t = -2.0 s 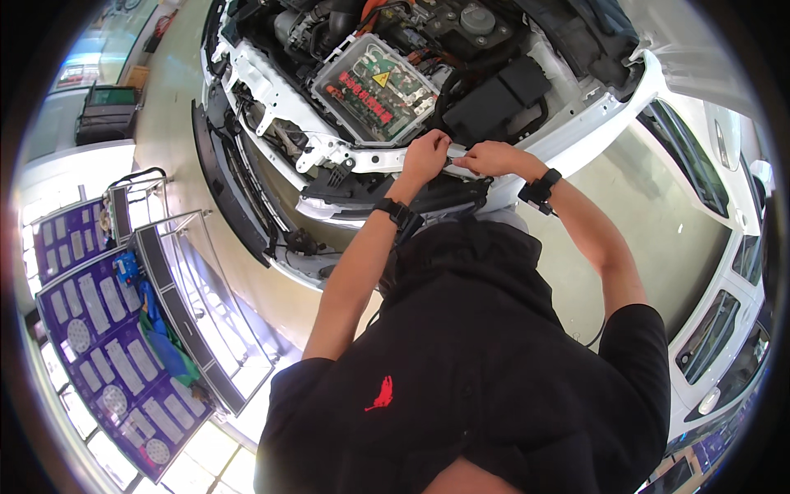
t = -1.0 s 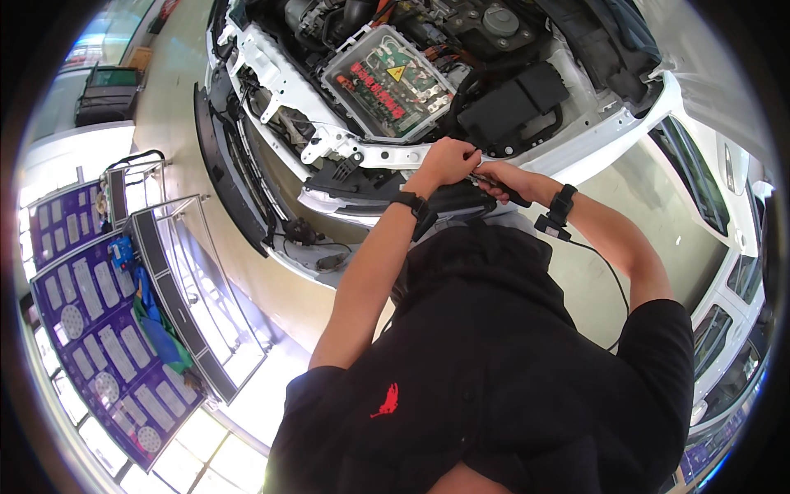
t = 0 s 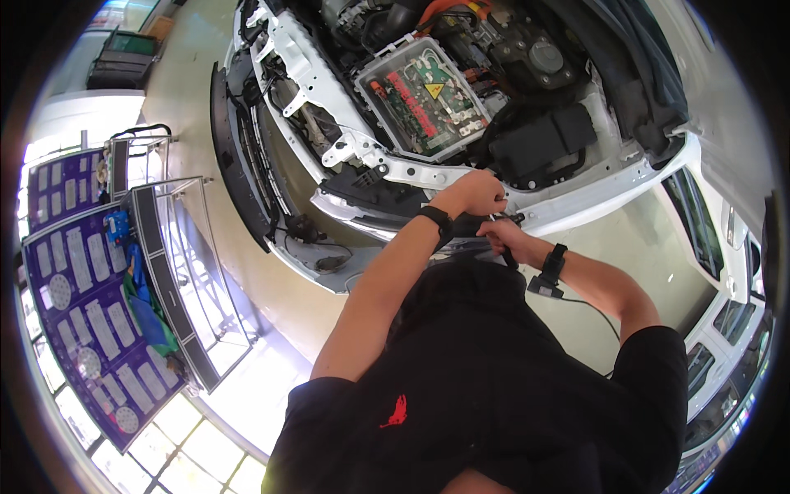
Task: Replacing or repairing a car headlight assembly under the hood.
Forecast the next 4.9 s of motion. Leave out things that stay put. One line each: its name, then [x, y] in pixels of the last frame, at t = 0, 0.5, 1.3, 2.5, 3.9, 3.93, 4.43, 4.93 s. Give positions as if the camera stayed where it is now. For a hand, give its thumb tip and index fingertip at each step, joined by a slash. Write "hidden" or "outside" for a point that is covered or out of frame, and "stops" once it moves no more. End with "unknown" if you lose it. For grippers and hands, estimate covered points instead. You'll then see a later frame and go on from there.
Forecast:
ratchet wrench with black handle: [500, 235] [487, 236] [470, 235] [497, 208] [506, 196] stops
left hand: [504, 201]/[493, 199] [501, 207]/[492, 204] [502, 206]/[494, 203] [496, 170]/[487, 181] [499, 169]/[492, 176] stops
right hand: [482, 230]/[500, 230] [473, 233]/[487, 238] [459, 231]/[471, 240] [487, 214]/[498, 218] [497, 198]/[518, 203] stops

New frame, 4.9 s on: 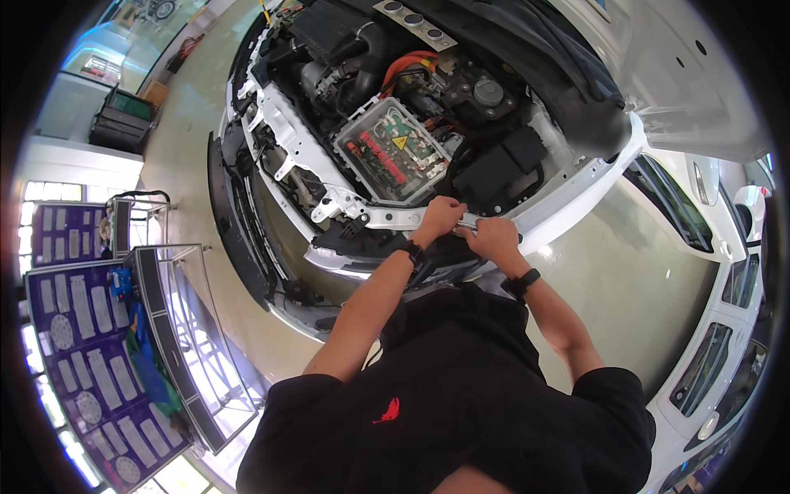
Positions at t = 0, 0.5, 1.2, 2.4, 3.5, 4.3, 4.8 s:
ratchet wrench with black handle: [475, 228] [483, 226] [436, 205] [391, 225] [393, 192] [396, 201] [399, 217]
left hand: [466, 203]/[459, 210] [470, 199]/[464, 208] [412, 191]/[414, 205] [362, 192]/[366, 204] [364, 194]/[372, 203] [367, 198]/[371, 203] [366, 202]/[370, 204]
right hand: [463, 228]/[484, 232] [470, 225]/[489, 227] [447, 217]/[459, 206] [397, 228]/[406, 222] [400, 194]/[402, 180] [404, 206]/[407, 196] [408, 226]/[411, 217]

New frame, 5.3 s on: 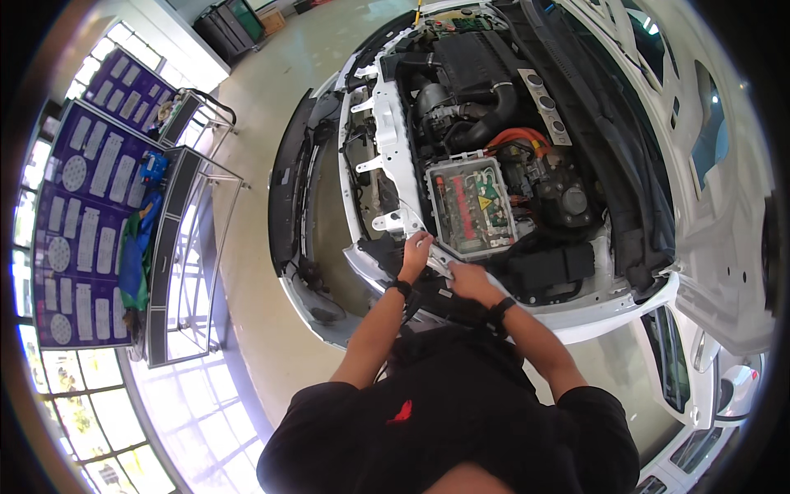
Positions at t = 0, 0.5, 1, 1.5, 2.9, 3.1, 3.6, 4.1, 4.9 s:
ratchet wrench with black handle: [446, 270] [437, 275] [440, 271] [443, 276] [440, 276] [451, 270] [445, 286] [450, 276] [456, 277]
right hand: [455, 277]/[458, 266] [443, 290]/[447, 274] [449, 288]/[453, 273] [446, 294]/[455, 278] [441, 294]/[451, 278] [455, 283]/[461, 266] [450, 306]/[460, 288] [457, 293]/[465, 277] [459, 286]/[467, 272]

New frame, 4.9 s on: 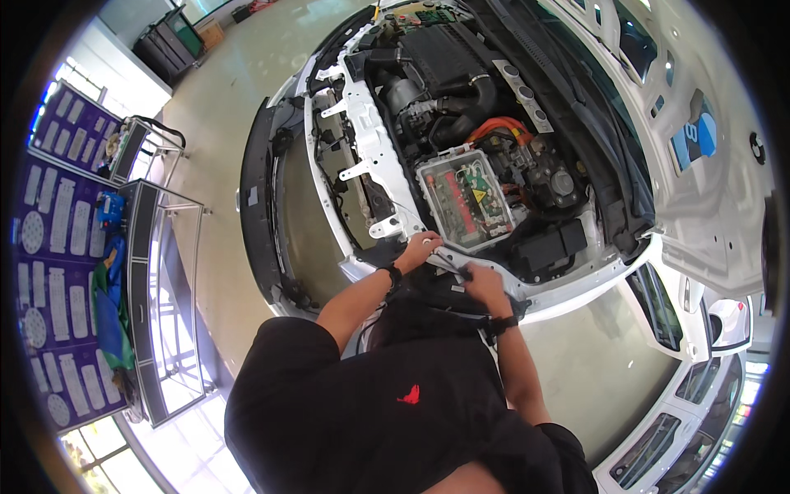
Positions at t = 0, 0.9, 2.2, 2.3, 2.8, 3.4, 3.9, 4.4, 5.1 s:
ratchet wrench with black handle: [459, 272] [462, 271] [444, 283] [451, 279] [451, 280] [452, 277] [446, 280] stops
right hand: [465, 280]/[470, 265] [464, 286]/[475, 273] [450, 307]/[457, 291] [462, 296]/[467, 280] [455, 299]/[460, 285] [458, 296]/[465, 282] [454, 303]/[462, 287] [449, 304]/[455, 289] [452, 294]/[459, 278]

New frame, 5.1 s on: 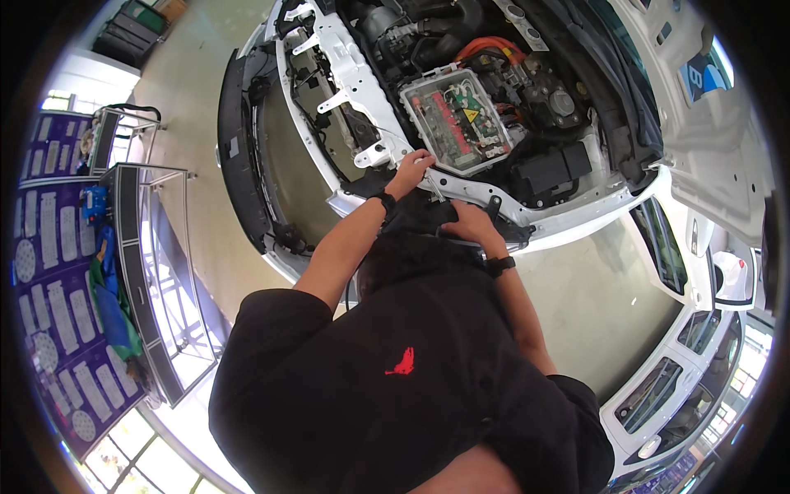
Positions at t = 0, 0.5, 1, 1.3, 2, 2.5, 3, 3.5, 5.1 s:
ratchet wrench with black handle: [443, 201] [441, 203] [445, 204] [463, 181] [464, 176] [463, 173] [463, 180] [461, 196] [452, 199]
right hand: [451, 222]/[457, 205] [451, 225]/[456, 207] [454, 227]/[459, 211] [485, 192]/[485, 179] [477, 191]/[481, 175] [478, 189]/[485, 174] [475, 192]/[479, 181] [468, 204]/[472, 191] [451, 207]/[462, 203]

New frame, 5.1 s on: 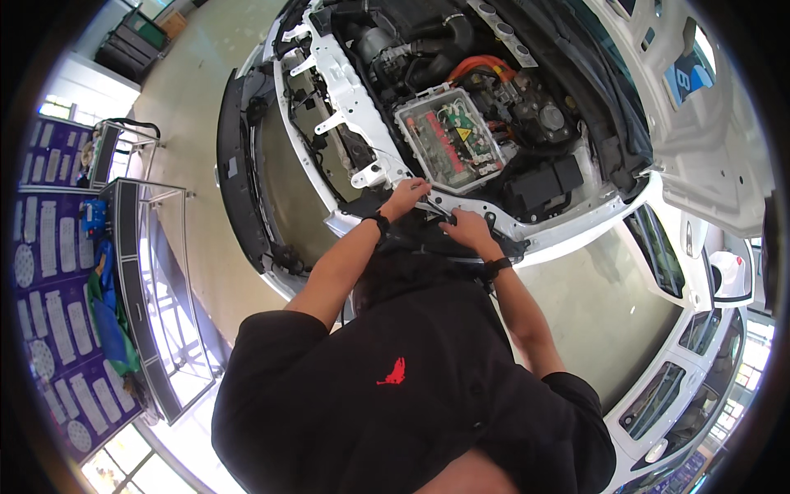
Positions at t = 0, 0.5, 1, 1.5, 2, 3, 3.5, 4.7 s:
ratchet wrench with black handle: [447, 216] [450, 204] [443, 211] [443, 218] [427, 233] [459, 241] [455, 217] [423, 199]
left hand: [431, 185]/[428, 191] [435, 179]/[432, 176] [434, 185]/[430, 189] [429, 182]/[427, 183] [432, 192]/[430, 193] [453, 225]/[457, 221] [332, 270]/[337, 270] [355, 361]/[358, 362]
right hand: [446, 225]/[457, 220] [447, 210]/[455, 209] [439, 215]/[449, 211] [435, 220]/[441, 223] [414, 234]/[426, 243] [441, 246]/[446, 247] [439, 201]/[439, 193] [407, 200]/[413, 193]

